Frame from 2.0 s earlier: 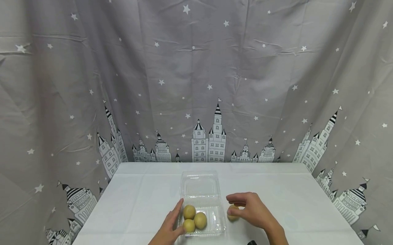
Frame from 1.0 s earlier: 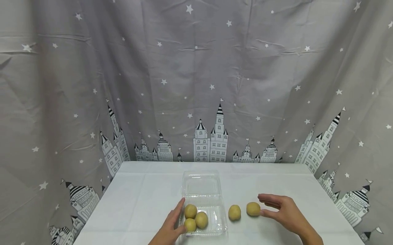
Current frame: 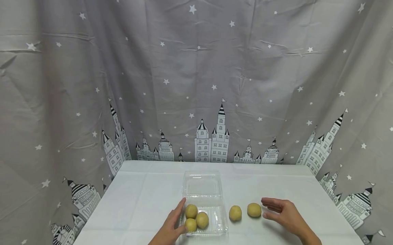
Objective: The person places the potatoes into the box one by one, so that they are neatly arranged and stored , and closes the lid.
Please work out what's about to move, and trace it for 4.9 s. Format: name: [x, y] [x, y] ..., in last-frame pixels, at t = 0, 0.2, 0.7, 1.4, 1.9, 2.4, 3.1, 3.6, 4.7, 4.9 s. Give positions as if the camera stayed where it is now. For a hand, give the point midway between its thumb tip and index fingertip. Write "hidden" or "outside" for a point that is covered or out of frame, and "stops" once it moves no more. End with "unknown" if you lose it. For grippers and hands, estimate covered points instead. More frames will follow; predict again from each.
small yellow potato: [254, 210] [254, 210] [254, 210] [255, 211] [260, 210] [255, 204] [235, 199] [219, 202] [208, 206] [208, 206]
right hand: [254, 206] [252, 207] [249, 207] [249, 208] [254, 209] [249, 202] [230, 197] [213, 200] [202, 204] [201, 204]

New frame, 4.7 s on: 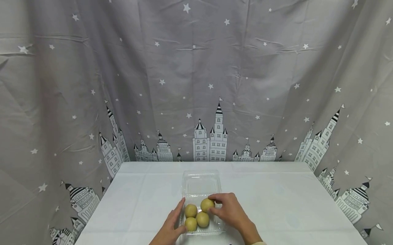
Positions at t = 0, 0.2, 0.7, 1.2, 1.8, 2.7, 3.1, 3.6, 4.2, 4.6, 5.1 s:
small yellow potato: [208, 206] [207, 206] [204, 208] [203, 211] stops
right hand: [201, 204] [200, 203] [196, 207] [195, 209] [195, 210] [206, 204] [212, 202] [227, 201] [242, 205] [242, 206] [238, 207]

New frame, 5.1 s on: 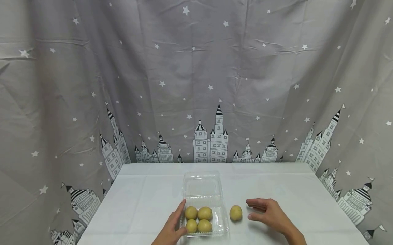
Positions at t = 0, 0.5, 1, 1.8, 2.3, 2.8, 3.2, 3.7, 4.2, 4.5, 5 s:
small yellow potato: [236, 213] [236, 213] [236, 212] [236, 212] [238, 209] [235, 206] [232, 205] [227, 203] [220, 206] [219, 209] [217, 213]
right hand: [239, 208] [236, 209] [231, 209] [229, 210] [231, 207] [229, 204] [225, 202] [220, 200] [213, 205] [210, 208] [209, 212]

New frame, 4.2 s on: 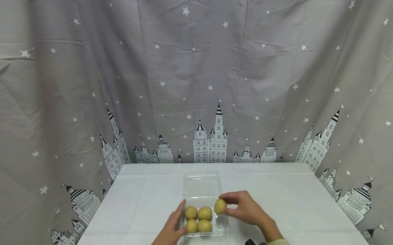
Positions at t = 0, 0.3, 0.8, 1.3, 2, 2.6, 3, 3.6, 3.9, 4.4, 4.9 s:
small yellow potato: [220, 206] [218, 209] [217, 213] stops
left hand: [180, 213] [180, 213] [180, 213] [180, 214] [180, 213] [180, 213] [168, 201] [163, 188] [168, 186] stops
right hand: [213, 204] [210, 208] [209, 212] [208, 214] [207, 213] [211, 202] [218, 193] [222, 185] [223, 183] stops

